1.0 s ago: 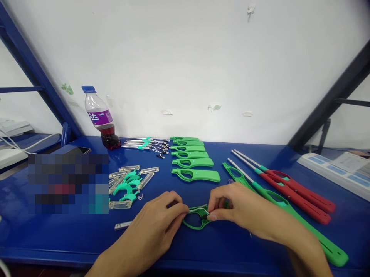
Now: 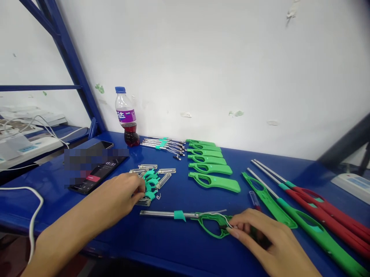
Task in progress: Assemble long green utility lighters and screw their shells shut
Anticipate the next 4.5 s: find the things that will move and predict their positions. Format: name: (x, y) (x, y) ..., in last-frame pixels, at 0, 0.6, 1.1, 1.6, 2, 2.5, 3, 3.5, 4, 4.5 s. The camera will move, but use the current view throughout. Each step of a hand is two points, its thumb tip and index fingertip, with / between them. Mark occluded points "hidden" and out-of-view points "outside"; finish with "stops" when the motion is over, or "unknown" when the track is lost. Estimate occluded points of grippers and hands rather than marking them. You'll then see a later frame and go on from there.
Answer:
open green lighter shell with metal nozzle: (223, 225) (224, 226) (227, 225) (229, 226) stops
teal plastic trigger: (148, 195) (184, 215) (215, 222) (218, 226) (221, 226) (221, 224) stops
left hand: (139, 191)/(140, 200) (176, 207)/(181, 217) (191, 220)/(198, 228) (199, 222)/(203, 233) (208, 219)/(209, 227) (211, 215)/(208, 223) (209, 213)/(208, 218) (206, 211)/(209, 216) (206, 212)/(207, 217) (213, 227)/(211, 224)

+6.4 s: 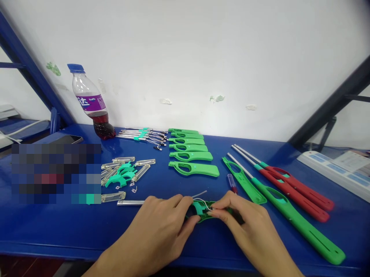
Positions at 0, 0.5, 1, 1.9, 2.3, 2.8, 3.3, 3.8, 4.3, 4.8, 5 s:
left hand: (192, 216)/(192, 215) (191, 216)/(192, 214) (192, 217)/(193, 214) (193, 216)/(195, 210) (192, 217)/(194, 212) (192, 216)/(195, 212) (193, 216)/(197, 209) (192, 216)/(192, 217) (191, 215)/(192, 220) (191, 214)/(194, 215) (191, 213)/(195, 215)
right hand: (210, 206)/(213, 215) (210, 210)/(214, 220) (208, 213)/(212, 221) (210, 211)/(213, 220) (209, 211)/(214, 223) (211, 209)/(214, 220) (208, 211)/(212, 219) (211, 210)/(213, 219) (210, 209)/(212, 218) (209, 209)/(214, 214) (210, 209)/(212, 214)

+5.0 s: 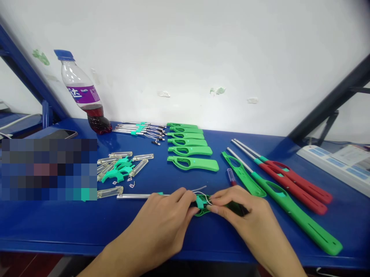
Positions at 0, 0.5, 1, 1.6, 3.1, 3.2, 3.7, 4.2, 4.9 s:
left hand: (190, 208)/(194, 210) (195, 204)/(196, 208) (195, 207)/(196, 210) (193, 208)/(200, 197) (184, 195)/(192, 200) (184, 195)/(194, 199) (183, 196)/(194, 201) (185, 196)/(195, 199) (152, 164)/(154, 166)
right hand: (209, 204)/(211, 208) (213, 205)/(211, 209) (214, 207)/(215, 217) (218, 200)/(212, 208) (214, 204)/(198, 191) (214, 204)/(197, 195) (220, 204)/(201, 199) (216, 202)/(201, 201) (227, 199)/(211, 191)

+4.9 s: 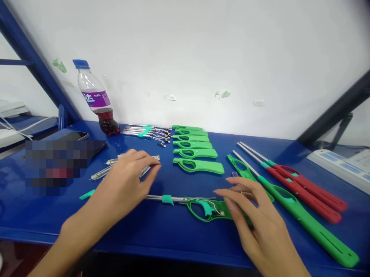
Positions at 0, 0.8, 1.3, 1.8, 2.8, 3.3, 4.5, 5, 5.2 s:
clear plastic gas tank: (145, 171) (153, 171) (213, 218) (225, 210) (228, 204) (225, 220) (219, 223) (212, 222) (210, 222)
small metal valve lever: (139, 185) (139, 185) (139, 185) (139, 185) (140, 181) (189, 199) (202, 212) (202, 217) (202, 218)
left hand: (159, 165)/(160, 167) (150, 173)/(149, 169) (193, 217)/(203, 218) (135, 178)/(141, 181) (138, 175)/(135, 181) (193, 192)/(182, 200) (209, 209)/(199, 218) (215, 214)/(204, 227) (212, 214)/(204, 234)
right hand: (233, 202)/(216, 194) (232, 203)/(218, 194) (213, 231)/(211, 202) (224, 210)/(218, 206) (229, 206)/(222, 199) (225, 216)/(214, 209) (218, 222)/(209, 216) (217, 223)/(204, 211) (217, 224)/(203, 209)

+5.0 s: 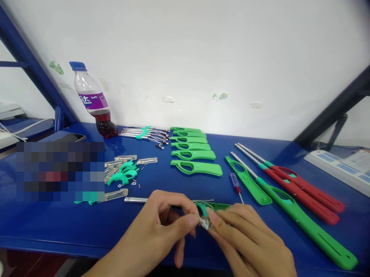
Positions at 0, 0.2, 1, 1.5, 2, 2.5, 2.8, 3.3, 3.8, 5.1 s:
open green lighter shell with metal nozzle: (214, 208) (214, 208) (217, 214) (218, 215) (216, 211) (216, 213) stops
clear plastic gas tank: (210, 226) (208, 226) (231, 195) (229, 197) (228, 195) (224, 204) (227, 204) (228, 208) (234, 210) (228, 216)
left hand: (213, 218)/(202, 232) (210, 218)/(201, 238) (188, 202)/(200, 204) (187, 200)/(195, 208) (184, 201)/(193, 204) (187, 200)/(194, 207) (187, 200)/(200, 200) (194, 201)/(206, 204) (192, 202)/(206, 203) (195, 206)/(211, 210)
right hand: (215, 227)/(202, 214) (215, 227)/(201, 213) (219, 194)/(213, 192) (217, 198)/(211, 196) (215, 200)/(217, 192) (219, 206)/(217, 203) (220, 204)/(217, 203) (221, 209)/(219, 208) (225, 208)/(225, 207) (219, 214)/(218, 216)

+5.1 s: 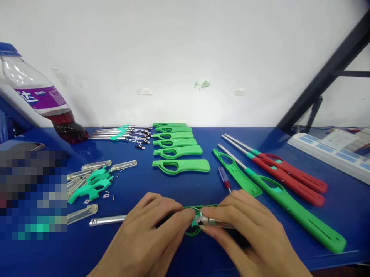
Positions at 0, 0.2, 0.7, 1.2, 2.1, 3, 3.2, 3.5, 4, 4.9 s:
clear plastic gas tank: (216, 222) (216, 223) (216, 223) (215, 225) (213, 228) (217, 216) (213, 219) (209, 220) (209, 222) (209, 225)
left hand: (178, 215)/(197, 217) (181, 215)/(197, 220) (180, 213)/(195, 217) (178, 217)/(196, 224) (178, 217)/(196, 228) (176, 213)/(190, 216) (172, 215)/(190, 216) (174, 215)/(191, 216) (174, 217)/(191, 222) (176, 219)/(193, 225)
right hand: (205, 222)/(205, 224) (204, 223)/(204, 225) (203, 227)/(202, 225) (202, 229)/(201, 226) (201, 235)/(202, 230) (211, 216)/(206, 215) (214, 219)/(206, 218) (218, 217)/(205, 223) (216, 218)/(207, 224) (218, 223)/(207, 230)

